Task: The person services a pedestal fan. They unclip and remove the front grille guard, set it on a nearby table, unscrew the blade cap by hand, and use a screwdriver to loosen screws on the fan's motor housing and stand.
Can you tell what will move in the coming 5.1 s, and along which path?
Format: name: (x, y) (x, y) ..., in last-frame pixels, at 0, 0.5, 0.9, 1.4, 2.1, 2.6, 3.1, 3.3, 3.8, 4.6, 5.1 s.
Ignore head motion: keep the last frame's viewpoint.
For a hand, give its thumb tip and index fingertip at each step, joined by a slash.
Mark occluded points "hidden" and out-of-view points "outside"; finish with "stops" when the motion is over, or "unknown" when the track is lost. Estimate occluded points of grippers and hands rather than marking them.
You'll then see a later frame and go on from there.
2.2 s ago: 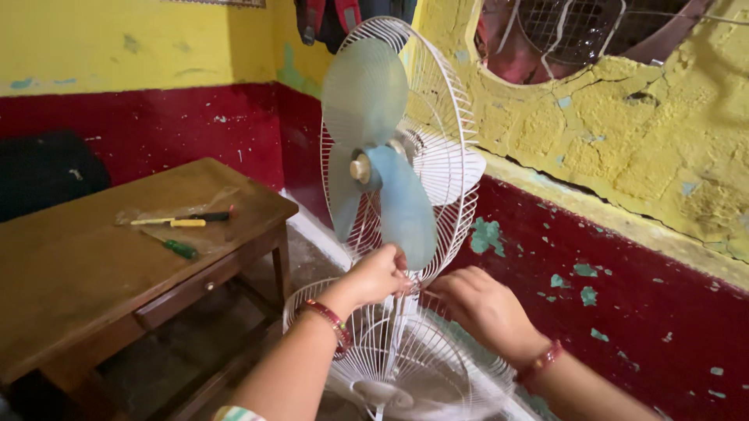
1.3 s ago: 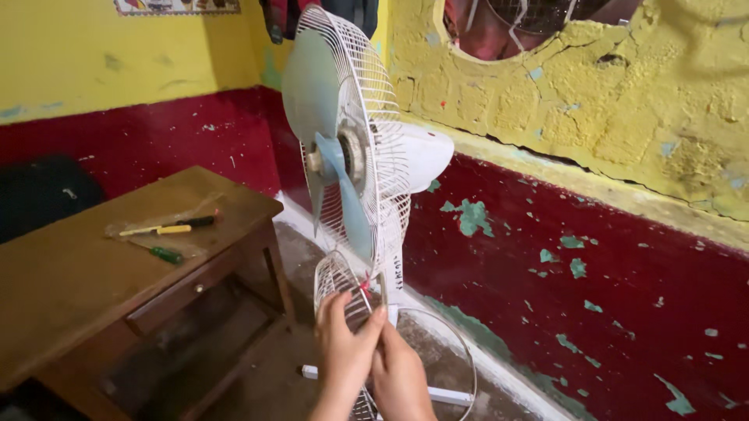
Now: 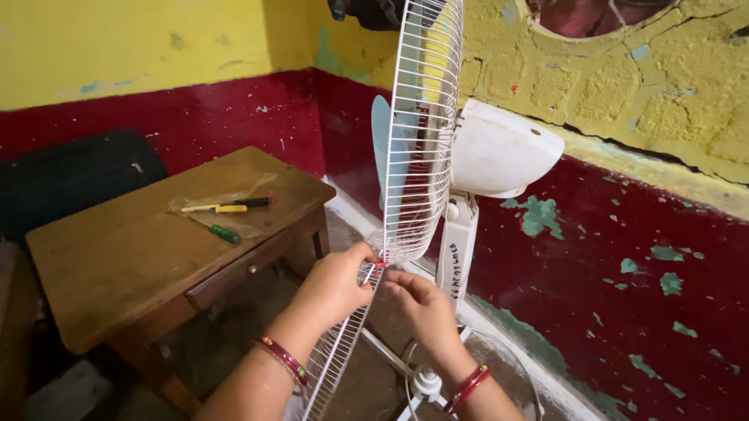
white wire front fan grille: (334, 349) (344, 346) (350, 348) (351, 348) (358, 350) (368, 346) (391, 339) (385, 339) (330, 306) (227, 250) (196, 247)
white pedestal fan with blue blades: (442, 158) (440, 158) (441, 157) (440, 158) (443, 157) (449, 154) (459, 142) stops
small red wire tie: (378, 265) (376, 270) (378, 272) (378, 273) (382, 267) (387, 272) (422, 271) (413, 291) (399, 312) (338, 251) (279, 204)
left hand: (369, 284)/(372, 258) (373, 289)/(365, 260) (372, 296)/(364, 266) (376, 294)/(370, 268) (373, 294)/(373, 269) (381, 297)/(385, 268) (372, 291)/(377, 279) (362, 287)/(367, 271) (256, 294)/(249, 274) (115, 315)/(64, 314) (153, 328)/(87, 325)
right hand: (392, 287)/(385, 274) (375, 279)/(366, 281) (381, 281)/(374, 281) (382, 277)/(371, 274) (395, 281)/(384, 271) (403, 269)/(396, 279) (425, 281)/(424, 287) (424, 304)/(425, 312) (405, 323)/(410, 324) (344, 266)/(343, 270) (289, 215)/(291, 221)

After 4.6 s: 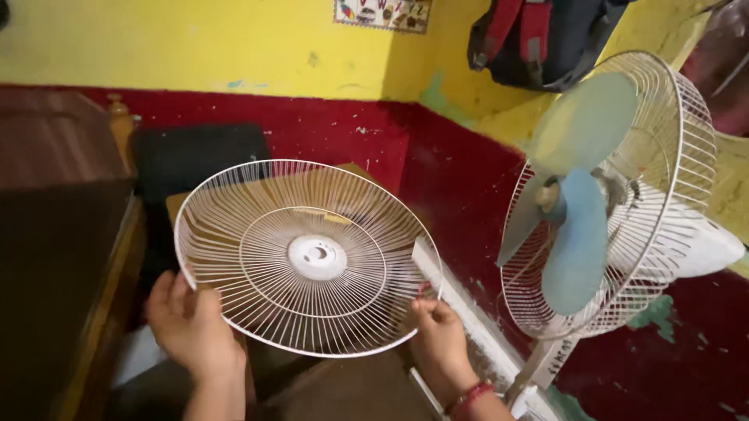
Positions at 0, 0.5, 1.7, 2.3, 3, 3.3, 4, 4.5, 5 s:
white wire front fan grille: (314, 257) (283, 245) (254, 236) (249, 220) stops
small red wire tie: (423, 289) (377, 227) (386, 223) (378, 224) stops
left hand: (214, 293)/(175, 279) (233, 313)/(180, 293) (215, 299)/(199, 306) (207, 296)/(189, 307) outside/(395, 420) outside outside outside outside
right hand: (416, 304)/(414, 307) (376, 239)/(376, 245) (385, 244)/(384, 218) (425, 323)/(420, 290) outside outside outside outside outside

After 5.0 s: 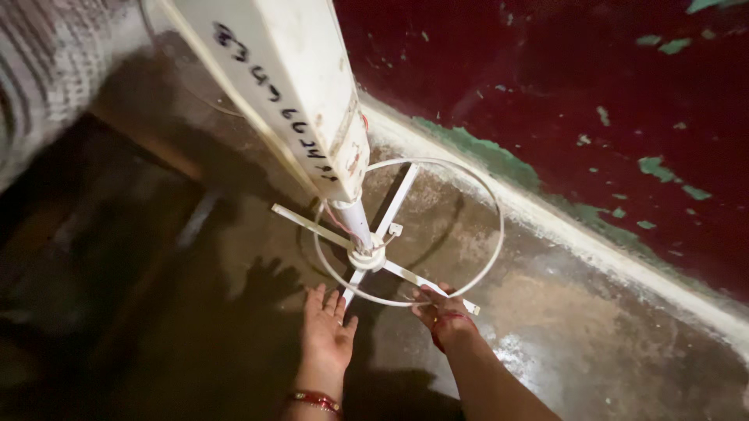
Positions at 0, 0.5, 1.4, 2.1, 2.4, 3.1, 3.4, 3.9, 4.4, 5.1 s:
white plastic grille rim ring: (410, 232) (363, 158) outside outside hidden hidden outside outside outside outside
left hand: (308, 291)/(322, 284) (306, 266)/(319, 256) (134, 60)/(146, 72) outside outside outside outside outside outside (161, 232)/(162, 220)
right hand: (426, 284)/(436, 277) (424, 244)/(434, 224) outside outside outside outside (101, 51)/(122, 14) (24, 118)/(14, 36) (197, 107)/(188, 55) (346, 133)/(342, 69)

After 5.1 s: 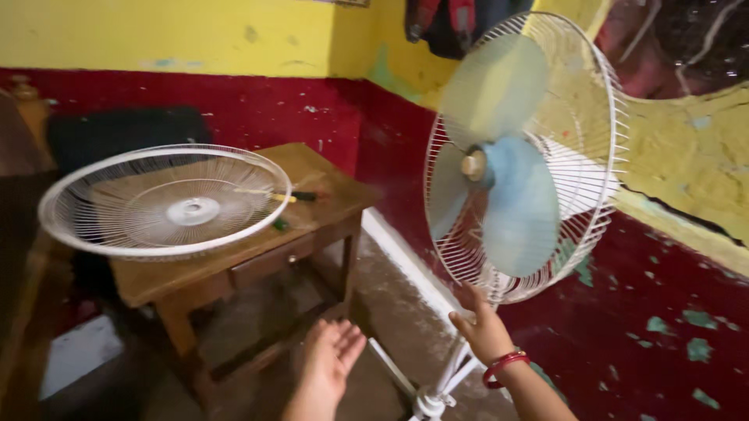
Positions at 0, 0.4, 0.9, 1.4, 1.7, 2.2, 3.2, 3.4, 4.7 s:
white pedestal fan with blue blades: (521, 173) (521, 173) (516, 175) (531, 184) (536, 192) (552, 195) stops
left hand: (335, 316)/(329, 310) (410, 331)/(395, 321) (425, 325)/(409, 311) (418, 330)/(407, 323) (424, 320)/(414, 312) (421, 317)/(408, 307) (402, 319)/(398, 306) (382, 306)/(377, 292) (280, 251)/(277, 237)
right hand: (449, 314)/(460, 282) (472, 315)/(502, 285) (462, 277)/(507, 273) (470, 290)/(489, 285) (470, 296)/(477, 294) (486, 275)/(501, 249) (451, 351)/(452, 331) (427, 340)/(424, 324) (391, 343)/(382, 328)

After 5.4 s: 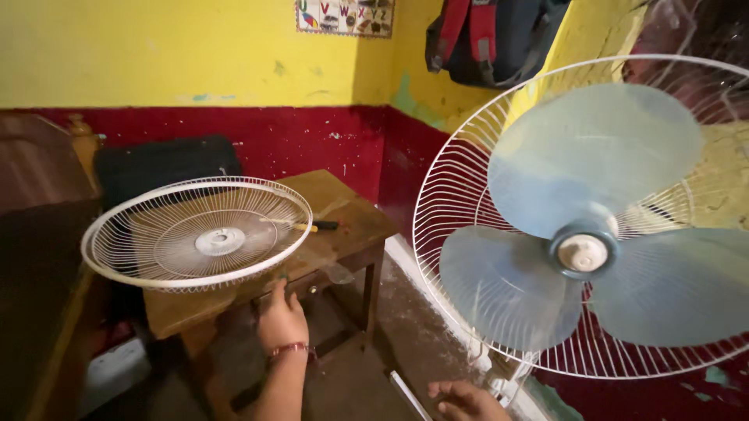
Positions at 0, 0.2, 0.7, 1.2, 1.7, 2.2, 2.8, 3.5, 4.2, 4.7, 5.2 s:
white pedestal fan with blue blades: (588, 237) (588, 237) (588, 237) (588, 237) (588, 237) (588, 237) (588, 237) (588, 237) (557, 233) (532, 271) (531, 304)
green-handled screwdriver: (288, 287) (285, 298) (384, 347) (506, 397) outside outside outside outside outside hidden hidden
left hand: (294, 287)/(282, 273) (293, 303)/(280, 293) (354, 354)/(353, 344) (444, 411)/(451, 398) (487, 354)/(495, 351) (475, 335)/(492, 343) (490, 341)/(489, 340) (495, 336)/(498, 346) (514, 361)/(503, 382) (532, 409)/(516, 416) outside
right hand: (433, 405)/(423, 385) (443, 407)/(433, 389) (439, 402)/(427, 380) (473, 381)/(482, 349) outside/(503, 407) outside/(526, 416) outside outside outside unknown

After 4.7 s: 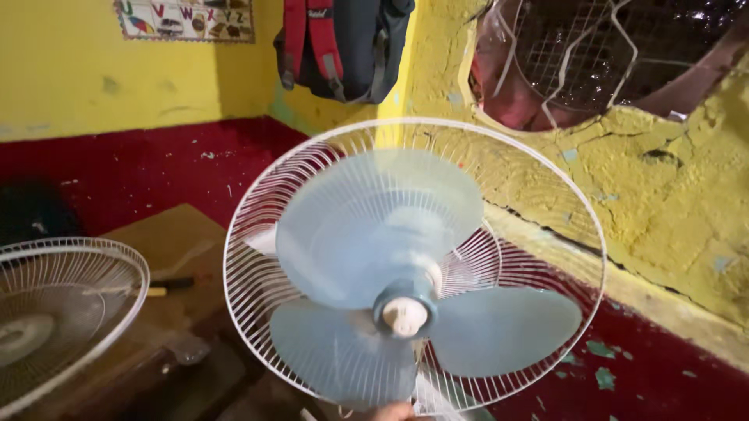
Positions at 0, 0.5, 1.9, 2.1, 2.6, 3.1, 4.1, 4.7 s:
white pedestal fan with blue blades: (410, 290) (402, 336) (408, 306) stops
green-handled screwdriver: hidden hidden outside (546, 400) (499, 419) outside outside outside
left hand: (434, 415)/outside outside (343, 360)/(335, 343) (348, 370)/(338, 352) (364, 360)/(372, 374) (412, 372)/(430, 397) (392, 347)/(414, 361) (402, 349)/(413, 376)

